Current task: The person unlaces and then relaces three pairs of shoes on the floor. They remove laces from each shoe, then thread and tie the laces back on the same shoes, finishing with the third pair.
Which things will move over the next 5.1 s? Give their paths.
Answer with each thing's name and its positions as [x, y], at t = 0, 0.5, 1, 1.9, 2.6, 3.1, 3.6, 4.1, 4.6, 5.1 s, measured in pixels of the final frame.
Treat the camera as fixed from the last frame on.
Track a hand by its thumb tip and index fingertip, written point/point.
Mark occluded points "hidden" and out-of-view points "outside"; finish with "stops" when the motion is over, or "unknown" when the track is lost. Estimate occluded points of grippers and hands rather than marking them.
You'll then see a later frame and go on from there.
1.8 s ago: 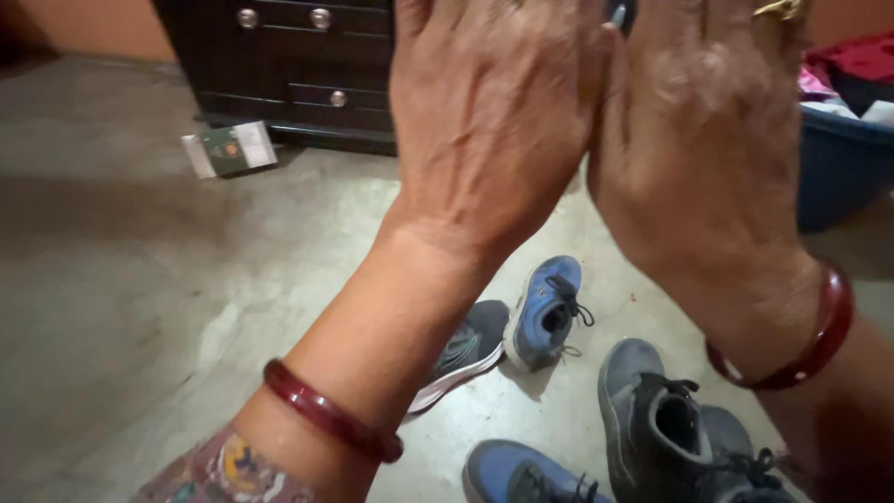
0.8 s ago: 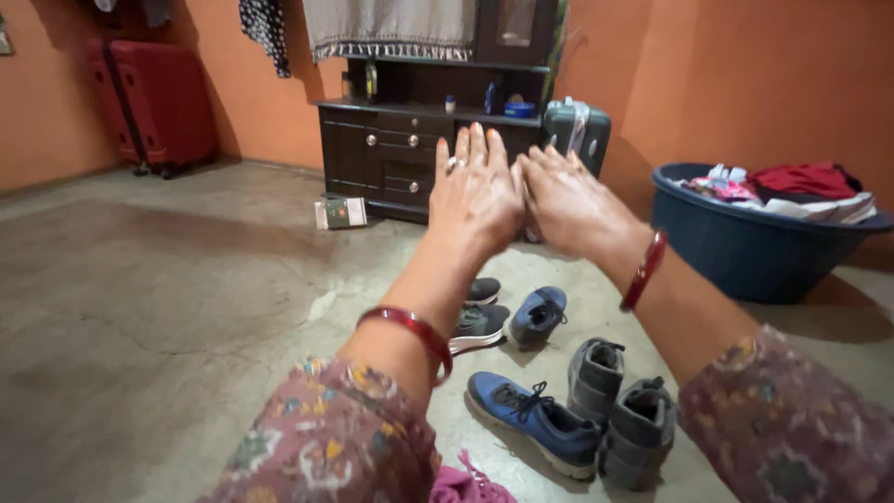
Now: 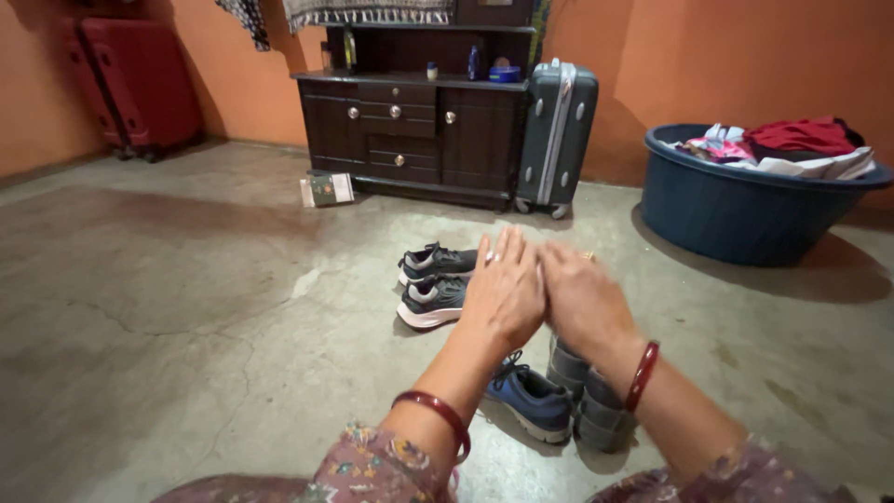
blue sneaker with black laces: [528, 400] [528, 400] [528, 400] [459, 368] [452, 379] [466, 344] [479, 368] [486, 369] [480, 363] [463, 376]
pink fringed cloth: [373, 477] [373, 477] [373, 477] [373, 477] [373, 477] [373, 477] [373, 477] [373, 477] [373, 477] [501, 468]
left hand: [536, 270]/[525, 239] [520, 394]/[511, 351] [527, 423]/[518, 384] [475, 413]/[474, 407] [469, 412]/[468, 402] [464, 317]/[465, 310] [493, 373]/[491, 369] [488, 378]/[488, 375] [478, 398]/[472, 405] [464, 367]/[449, 379]
right hand: [544, 285]/[538, 244] [535, 391]/[527, 356] [539, 418]/[529, 389] [486, 392]/[474, 367] [478, 394]/[482, 387] [487, 307]/[492, 306] [516, 367]/[515, 370] [497, 371]/[494, 367] [506, 484]/[511, 480] [560, 417]/[547, 401]

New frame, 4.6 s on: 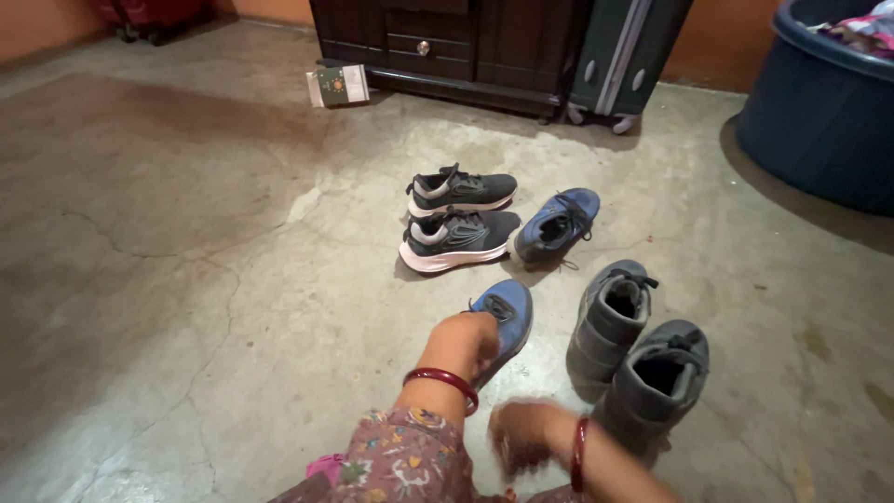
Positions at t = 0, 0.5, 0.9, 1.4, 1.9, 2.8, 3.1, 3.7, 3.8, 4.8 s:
blue sneaker with black laces: [494, 328] [470, 346] [486, 330] [491, 327] [493, 324] [491, 320] [479, 331] [467, 331] [475, 327] [485, 325]
pink fringed cloth: [327, 468] [515, 484] [433, 422] hidden hidden hidden hidden hidden hidden hidden
left hand: [493, 356]/[485, 364] [476, 320]/[457, 334] [475, 309]/[457, 325] [474, 318]/[475, 318] [483, 318]/[488, 316] [480, 317]/[482, 313] [458, 308]/[463, 306] [441, 291]/[446, 274] [457, 296]/[459, 280] [468, 325]/[474, 316]
right hand: [521, 449]/[528, 444] [598, 401]/[581, 375] [472, 422]/[464, 394] [498, 356]/[502, 352] [505, 319]/[499, 313] [499, 315]/[495, 310] [506, 309]/[510, 304] [537, 284]/[541, 280] [521, 280]/[521, 273] [498, 320]/[501, 333]

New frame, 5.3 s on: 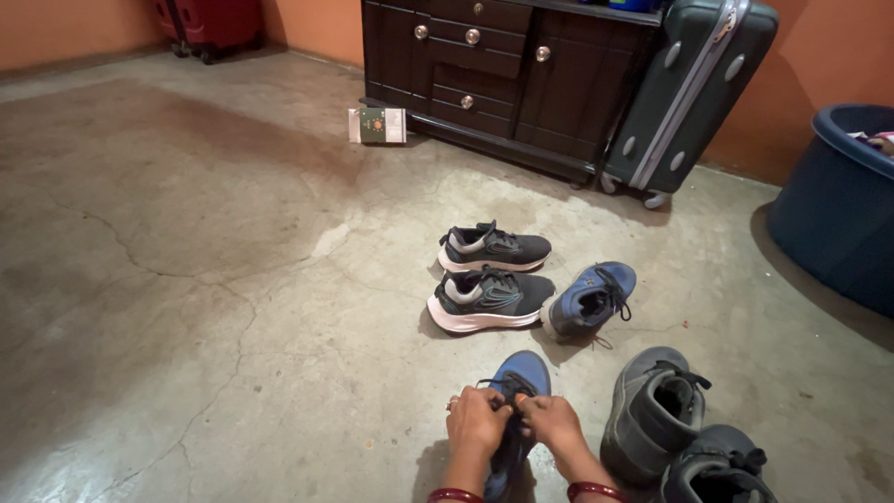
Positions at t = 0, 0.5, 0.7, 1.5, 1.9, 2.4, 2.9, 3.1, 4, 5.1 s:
blue sneaker with black laces: [513, 415] [510, 419] [506, 419] [511, 421] [514, 418] [521, 423] [523, 426] [523, 424] [512, 392] [508, 400]
left hand: [509, 409]/[500, 405] [499, 404]/[494, 404] [475, 389]/[471, 391] [499, 416]/[496, 405] [502, 413]/[504, 408] [509, 425]/[506, 416] [497, 432]/[504, 410] [492, 419]/[501, 405] [491, 406]/[494, 388] [493, 404]/[487, 392]
right hand: [521, 398]/[518, 413] [516, 406]/[514, 415] [533, 401]/[526, 408] [539, 404]/[536, 399] [514, 423]/[520, 419] [522, 412]/[514, 420] [617, 337]/[603, 346] [614, 348]/[613, 366] [504, 412]/[516, 387] [552, 379]/[546, 385]

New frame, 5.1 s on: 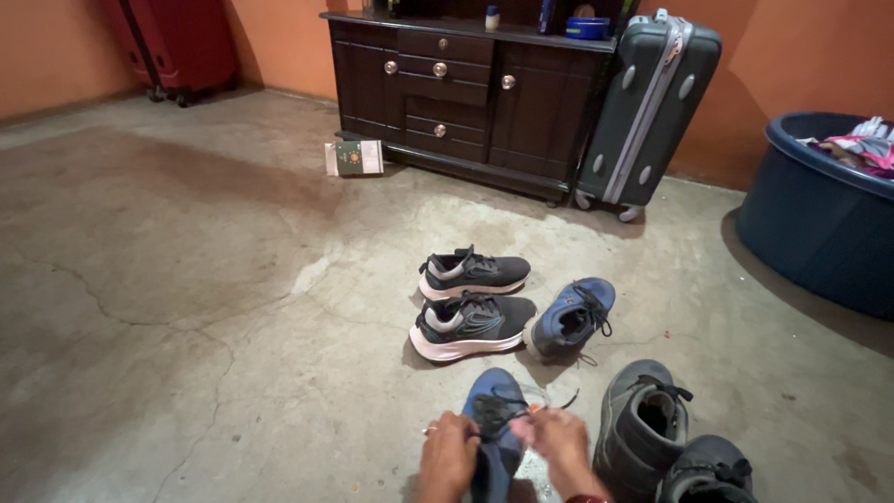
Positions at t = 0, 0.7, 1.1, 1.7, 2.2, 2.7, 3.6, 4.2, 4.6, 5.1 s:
blue sneaker with black laces: [492, 433] [483, 443] [489, 438] [491, 436] [486, 436] [468, 443] [464, 433] [437, 412] [389, 418] [391, 407]
left hand: [476, 439]/[471, 427] [453, 381]/[457, 380] [472, 420]/[471, 421] [477, 434]/[466, 434] [486, 441]/[478, 448] [442, 395]/[440, 420] [449, 447]/[423, 430] [406, 436]/[404, 434] [370, 436]/[362, 429] [411, 419]/[396, 381]
right hand: [535, 408]/[529, 415] [509, 427]/[506, 445] [497, 439]/[499, 432] [497, 440]/[497, 439] [493, 455]/[497, 452] [524, 411]/[523, 433] [546, 388]/[545, 398] [541, 392]/[554, 374] [529, 399]/[537, 363] [536, 396]/[540, 355]

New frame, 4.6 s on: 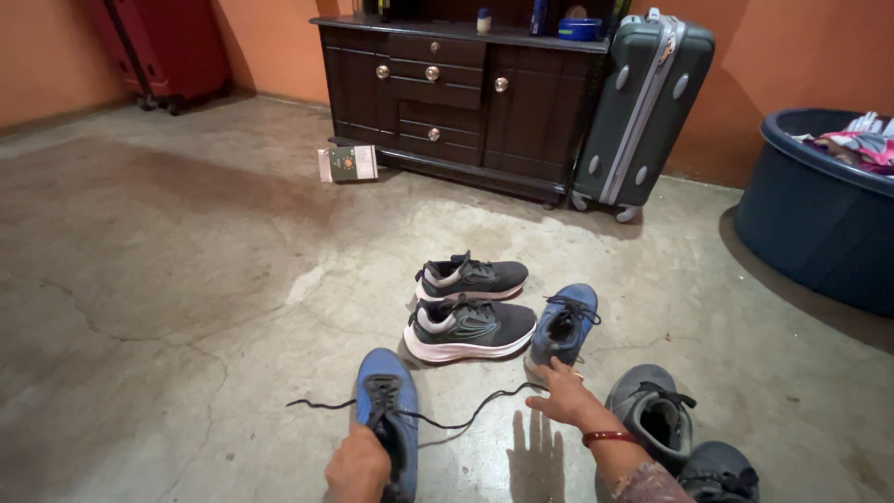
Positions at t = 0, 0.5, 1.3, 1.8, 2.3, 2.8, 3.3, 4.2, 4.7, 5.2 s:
blue sneaker with black laces: [386, 422] [385, 412] [378, 460] stops
blue sneaker with black laces: [562, 328] [561, 329] [556, 378] [554, 436] [517, 479] [515, 494] outside [513, 493] [513, 500] outside
left hand: [367, 440]/[359, 433] [408, 423]/[392, 385] [436, 473]/[443, 435] [503, 423]/[498, 403] [503, 466]/[508, 444] [493, 453]/[502, 436] [509, 455]/[510, 450] [513, 479]/[506, 468] [498, 474]/[504, 466] [504, 473]/[505, 456]
right hand: [528, 401]/[537, 364] [535, 398]/[539, 356] [534, 423]/[548, 405] [523, 481]/[536, 480] outside [546, 452]/[539, 443] [528, 470]/[542, 472] [533, 465]/[533, 471] [585, 409]/[588, 426] [663, 367]/[654, 382]

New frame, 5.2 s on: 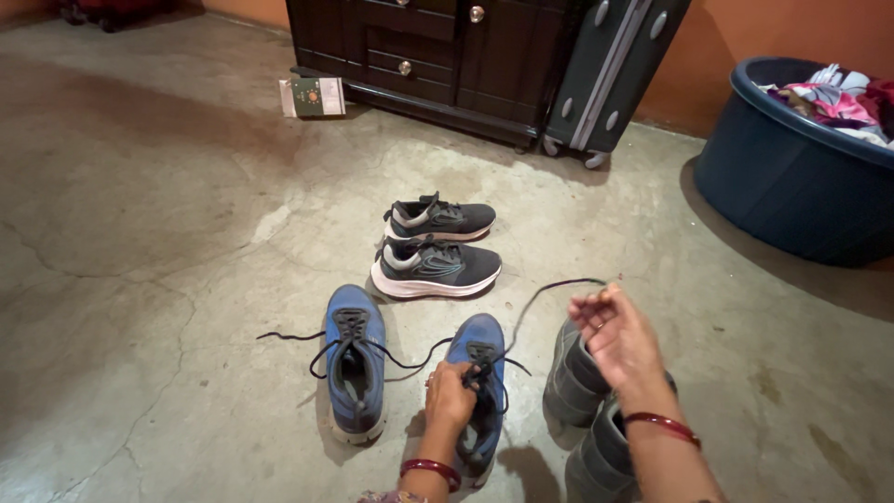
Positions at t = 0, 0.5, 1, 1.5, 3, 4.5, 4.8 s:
left hand: [472, 383]/[474, 370] [474, 386]/[472, 373] [477, 389]/[473, 375] [478, 391]/[473, 379] [475, 390]/[471, 379] [441, 339]/[446, 359] [380, 312]/[388, 327]
right hand: [616, 287]/[607, 300] [517, 353]/[510, 363] [519, 332]/[513, 340] [537, 313]/[531, 313] [535, 356]/[532, 361] [543, 347]/[541, 365] [601, 325]/[597, 345]

